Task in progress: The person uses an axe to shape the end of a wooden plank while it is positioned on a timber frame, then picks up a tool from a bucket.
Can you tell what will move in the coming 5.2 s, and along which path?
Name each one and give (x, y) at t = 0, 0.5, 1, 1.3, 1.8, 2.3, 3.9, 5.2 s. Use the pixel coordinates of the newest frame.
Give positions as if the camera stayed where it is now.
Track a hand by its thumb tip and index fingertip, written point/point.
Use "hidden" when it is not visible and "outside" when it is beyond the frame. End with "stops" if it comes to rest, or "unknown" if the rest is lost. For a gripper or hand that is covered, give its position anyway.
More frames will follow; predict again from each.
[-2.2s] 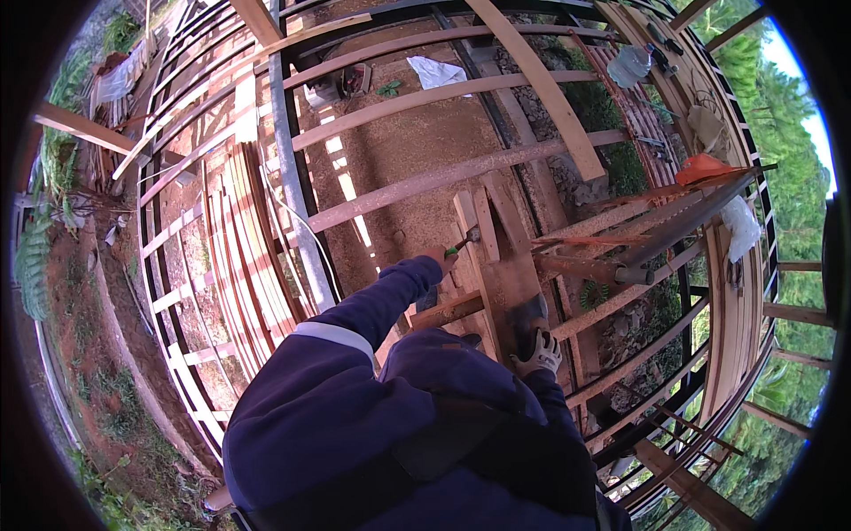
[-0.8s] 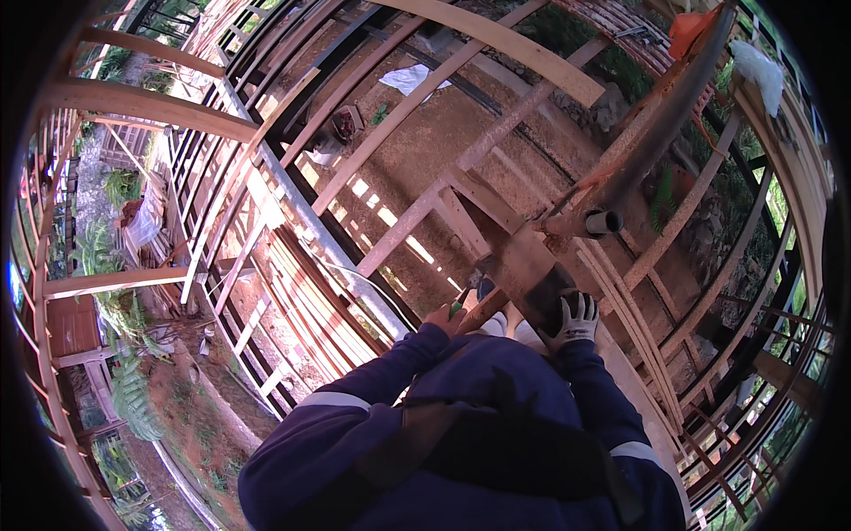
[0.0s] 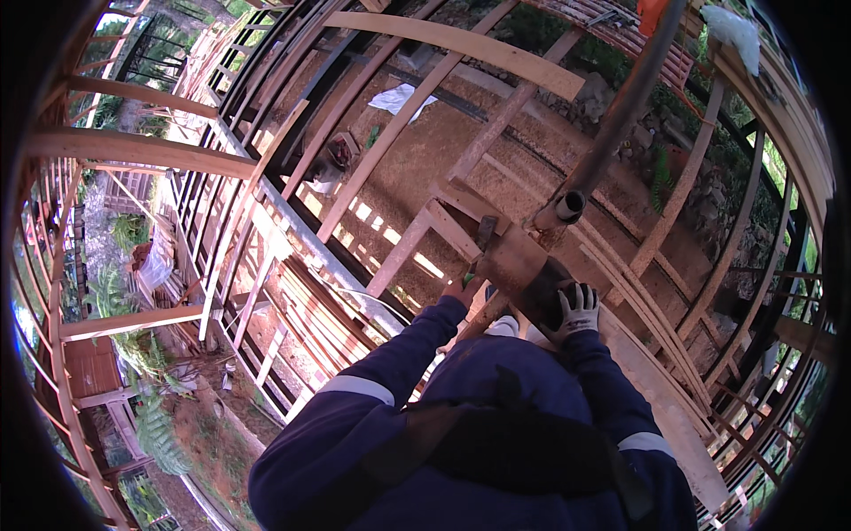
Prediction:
green-handled chisel: (476, 260) (472, 258) (510, 283) (552, 285) (536, 288) (506, 262) (513, 283) (513, 283)
black-handled axe: (553, 292) (553, 292) (553, 292) (553, 292) (553, 292) (553, 292) (591, 363) (581, 362)
short wooden block: (453, 231) (453, 231) (453, 231) (453, 231) (442, 229) (395, 289) (552, 358) (550, 355)
left hand: (479, 277)/(470, 283) (466, 275)/(463, 293) (509, 301)/(500, 298) (538, 313)/(532, 303) (462, 225)/(461, 234) (412, 290)/(416, 268) (549, 353)/(549, 361) (548, 349)/(546, 358)
right hand: (544, 325)/(563, 290) (543, 325)/(562, 290) (548, 321)/(566, 289) (545, 293)/(548, 286) (536, 312)/(553, 293) (503, 285)/(524, 249) (599, 386)/(606, 361) (600, 385)/(606, 362)

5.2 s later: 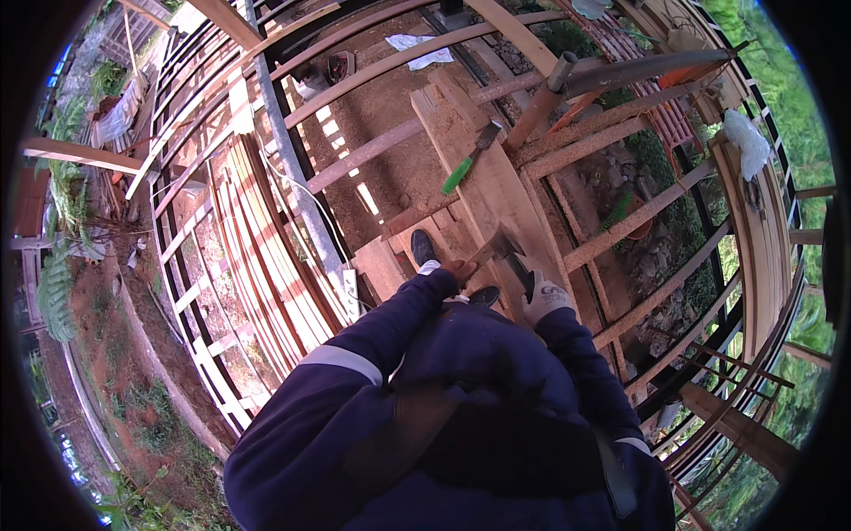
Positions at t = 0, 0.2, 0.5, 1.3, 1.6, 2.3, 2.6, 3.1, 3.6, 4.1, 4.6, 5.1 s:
black-handled axe: (515, 262) (531, 260) (523, 248) (519, 257) (545, 268) (565, 304) (564, 296) (570, 253) (561, 247) (531, 275) (526, 288) (525, 295)
short wooden block: (480, 255) (483, 254) (481, 254) (480, 253) (491, 251) (431, 229) (450, 240) (499, 265) (502, 287) (483, 267) stops
left hand: (476, 257)/(469, 270) (477, 258)/(470, 269) (477, 260)/(469, 273) (477, 257)/(470, 271) (480, 269)/(469, 267) (427, 251)/(414, 242) (453, 250)/(457, 242) (501, 281)/(504, 269) (476, 305)/(477, 282) (470, 286)/(459, 273) (461, 281)/(456, 274) (461, 280)/(456, 273)
right hand: (527, 297)/(537, 277) (526, 290)/(538, 270) (523, 288)/(537, 268) (519, 289)/(531, 273) (535, 303)/(548, 290) (551, 337)/(570, 322) (550, 332)/(561, 320) (547, 285)/(550, 270) (543, 283)/(549, 267) (532, 305)/(546, 281) (528, 312)/(539, 290) (524, 312)/(535, 289)

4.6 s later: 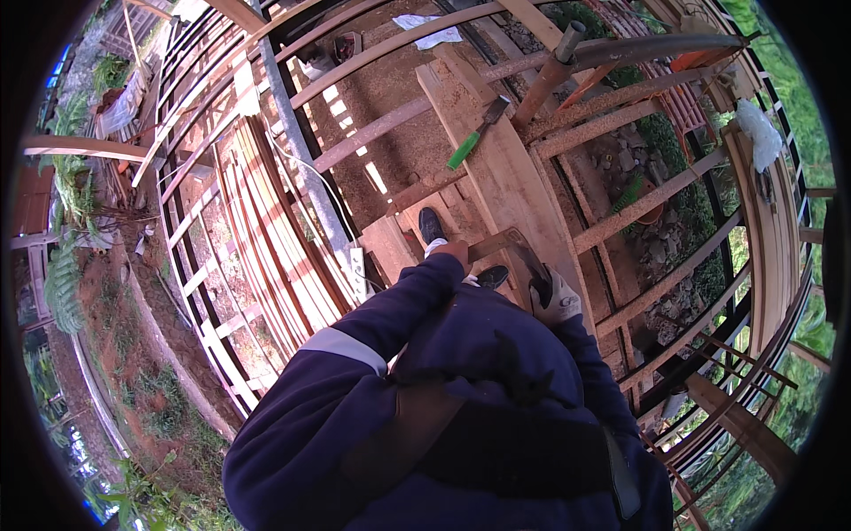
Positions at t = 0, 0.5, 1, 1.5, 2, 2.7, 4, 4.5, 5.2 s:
green-handled chisel: (477, 133) (477, 133) (477, 133) (477, 133) (477, 133) (477, 133) (477, 133) (483, 130) (431, 116)
black-handled axe: (532, 268) (531, 276) (519, 262) (533, 268) (521, 267) (549, 257) (571, 263) stops
short wooden block: (487, 247) (488, 246) (482, 248) (485, 247) (482, 247) (486, 245) (496, 205) (545, 220) (546, 253)
left hand: (466, 262)/(460, 255) (466, 260)/(460, 253) (464, 262)/(459, 256) (463, 264)/(459, 258) (461, 263)/(458, 258) (465, 263)/(458, 248) (500, 208)/(496, 195) (466, 159)/(455, 145) (411, 124)/(403, 119)
right hand: (533, 294)/(546, 271) (529, 294)/(541, 271) (525, 291)/(536, 276) (529, 293)/(541, 275) (525, 291)/(535, 276) (538, 281)/(547, 267) (501, 245)/(512, 220) (529, 250)/(546, 244) (530, 277)/(554, 278)

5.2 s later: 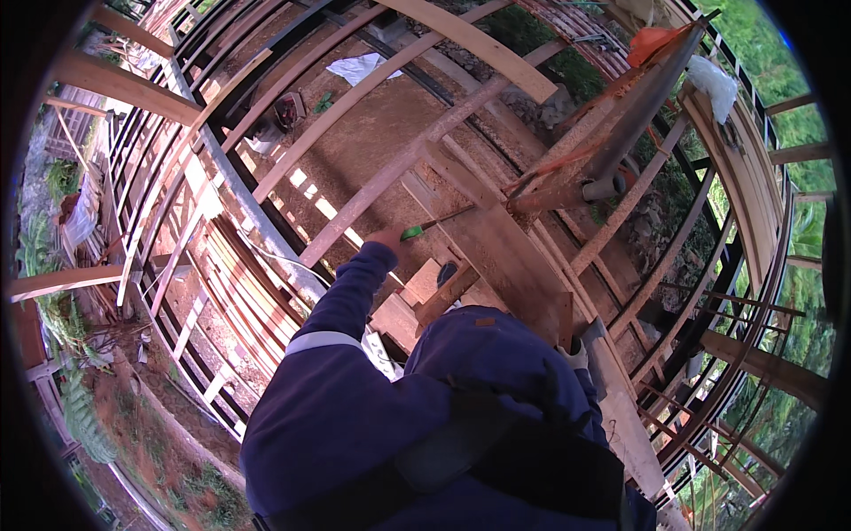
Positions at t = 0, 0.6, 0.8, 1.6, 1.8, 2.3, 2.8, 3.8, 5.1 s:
green-handled chisel: (428, 224) (356, 210) (406, 228) (413, 260) (497, 283) (578, 366) (574, 392) (575, 387) (574, 381)
short wooden block: (565, 323) (521, 286) (479, 252) (447, 199) (447, 199) (446, 200) (451, 204) (449, 204) (445, 198)
left hand: (411, 241)/(400, 233) (364, 224)/(365, 235) (411, 245)/(417, 261) (411, 287)/(411, 295) (479, 313)/(473, 303) (456, 208)/(422, 165) (468, 222)/(437, 170) (463, 229)/(438, 178) (433, 179)/(404, 163)
right hand: (555, 347)/(575, 336) (523, 321)/(541, 298) (492, 283)/(505, 258) (471, 277)/(485, 253) (482, 291)/(481, 283) (565, 370)/(562, 367) (560, 395)/(557, 393) (564, 389)/(562, 388) (565, 385)/(563, 385)

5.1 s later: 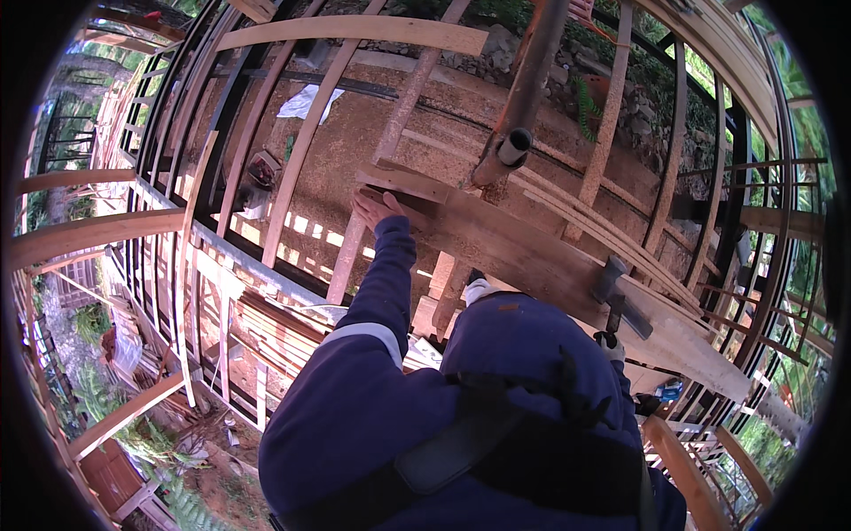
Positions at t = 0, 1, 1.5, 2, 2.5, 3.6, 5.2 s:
green-handled chisel: (612, 328) (609, 323) (610, 339) (605, 348) (606, 352) (594, 353) (488, 308)
left hand: (386, 193)/(354, 192) (389, 192)/(355, 191) (388, 189)/(350, 190) (400, 191)/(354, 190) (400, 189)/(354, 189) (432, 355)/(406, 350) (453, 312)/(440, 307)
right hand: (603, 335)/(602, 335) (600, 331)/(603, 331) (600, 345)/(599, 343) (594, 354)/(591, 353) (595, 355)/(593, 354) (597, 357)/(599, 343) (487, 269)/(487, 256)

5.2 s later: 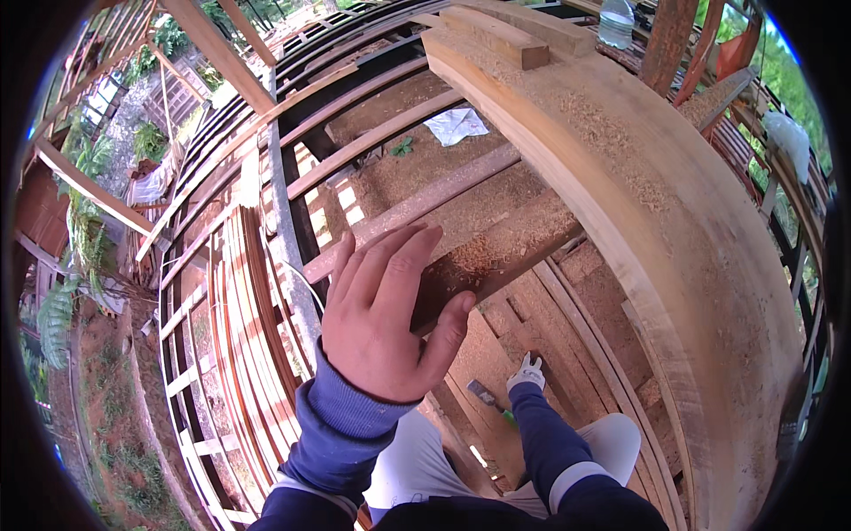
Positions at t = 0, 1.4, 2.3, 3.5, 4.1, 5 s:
black-handled axe: (795, 412) (795, 412) (795, 412) (737, 479) (763, 472) (734, 236)
metal nail: hidden (495, 341) (509, 411) (481, 45) hidden hidden
left hand: (454, 297)/(431, 235) (456, 299)/(456, 274) (440, 309)/(430, 302) (490, 43)/(486, 44) (507, 63)/(508, 58) (462, 74)/(442, 70)
right hand: (518, 374)/(530, 358) (497, 349)/(499, 331) (510, 406)/(559, 341) (702, 510)/(709, 490) (707, 507)/(708, 510) (714, 380)/(745, 290)

